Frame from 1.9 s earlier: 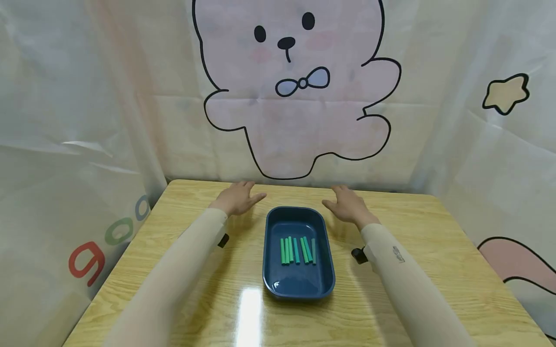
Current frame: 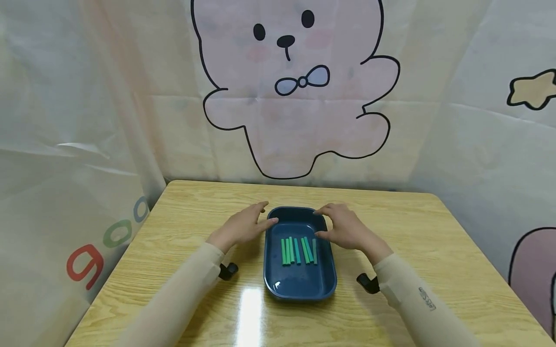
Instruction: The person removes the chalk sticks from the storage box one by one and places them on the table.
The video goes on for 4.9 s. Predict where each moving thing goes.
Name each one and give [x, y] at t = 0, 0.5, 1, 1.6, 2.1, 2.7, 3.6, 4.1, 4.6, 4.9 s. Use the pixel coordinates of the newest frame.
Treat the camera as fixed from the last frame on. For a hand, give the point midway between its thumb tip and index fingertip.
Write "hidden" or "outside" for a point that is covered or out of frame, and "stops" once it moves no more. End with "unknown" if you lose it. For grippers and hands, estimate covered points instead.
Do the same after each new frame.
dull green chalk stick: [314, 252] [314, 252] [314, 252] [314, 252] [314, 252] [314, 250] [314, 250] [314, 249] [315, 243] [317, 238]
right hand: [319, 225] [317, 239] [316, 247] [315, 248] [315, 250] [314, 250] [314, 252] [314, 250] [316, 242] [318, 237]

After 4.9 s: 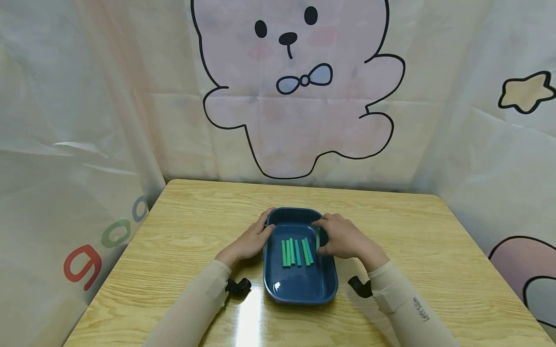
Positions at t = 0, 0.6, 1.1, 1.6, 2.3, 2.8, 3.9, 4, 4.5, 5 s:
dull green chalk stick: [318, 240] [320, 234] [322, 230] [327, 227] [334, 224] [337, 227] [340, 232] [340, 233] [341, 236] [341, 237]
right hand: [319, 239] [321, 233] [324, 229] [330, 225] [339, 223] [341, 224] [343, 230] [343, 231] [344, 234] [343, 236]

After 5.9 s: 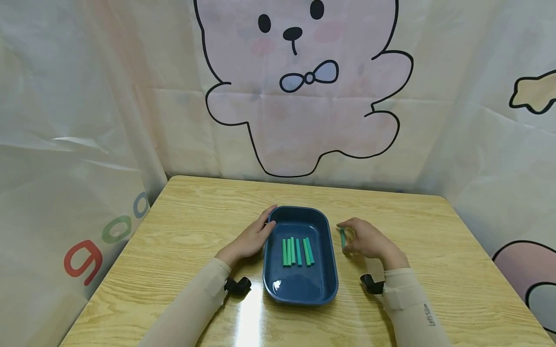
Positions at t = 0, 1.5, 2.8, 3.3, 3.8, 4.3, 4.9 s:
right hand: [345, 240] [343, 232] [335, 222] [329, 225] [323, 229] [319, 233] [316, 238]

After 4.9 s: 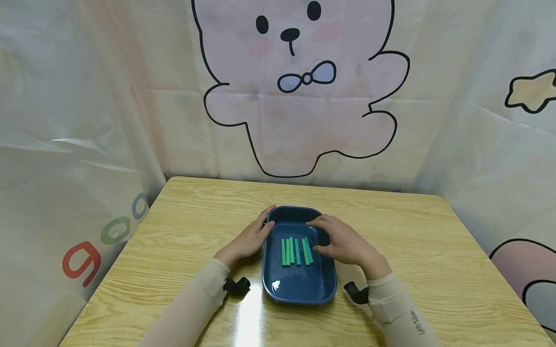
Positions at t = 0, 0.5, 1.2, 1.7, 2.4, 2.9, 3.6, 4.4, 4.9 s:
right hand: [314, 238] [311, 242] [309, 248] [309, 250] [309, 251] [309, 252] [310, 252] [310, 249] [310, 247]

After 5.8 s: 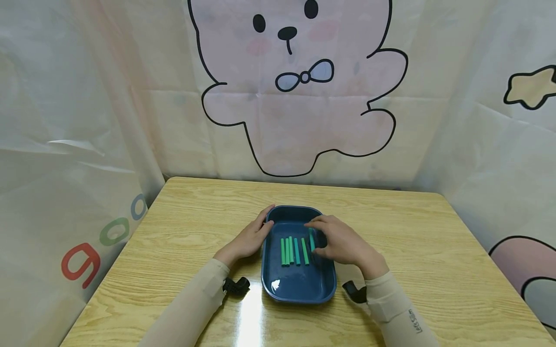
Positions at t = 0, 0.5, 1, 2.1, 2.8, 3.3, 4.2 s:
teal green chalk stick: [312, 241] [314, 237] [316, 235] [325, 230] [331, 228] [333, 227] [337, 230]
right hand: [313, 240] [315, 238] [318, 235] [326, 230] [333, 227] [336, 226] [340, 228]

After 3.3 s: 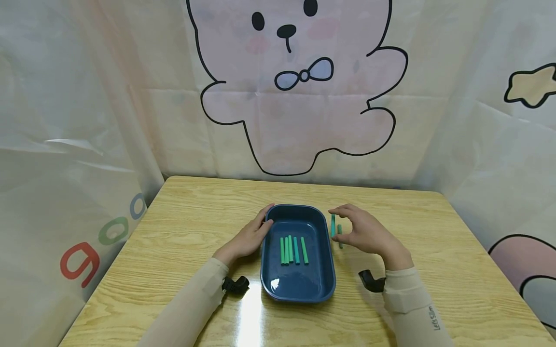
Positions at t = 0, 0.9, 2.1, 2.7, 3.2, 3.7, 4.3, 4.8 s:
teal green chalk stick: [333, 227] [336, 229] [344, 232] [346, 233] stops
right hand: [335, 225] [339, 228] [345, 231] [347, 233] [348, 235] [348, 236] [349, 236] [349, 231]

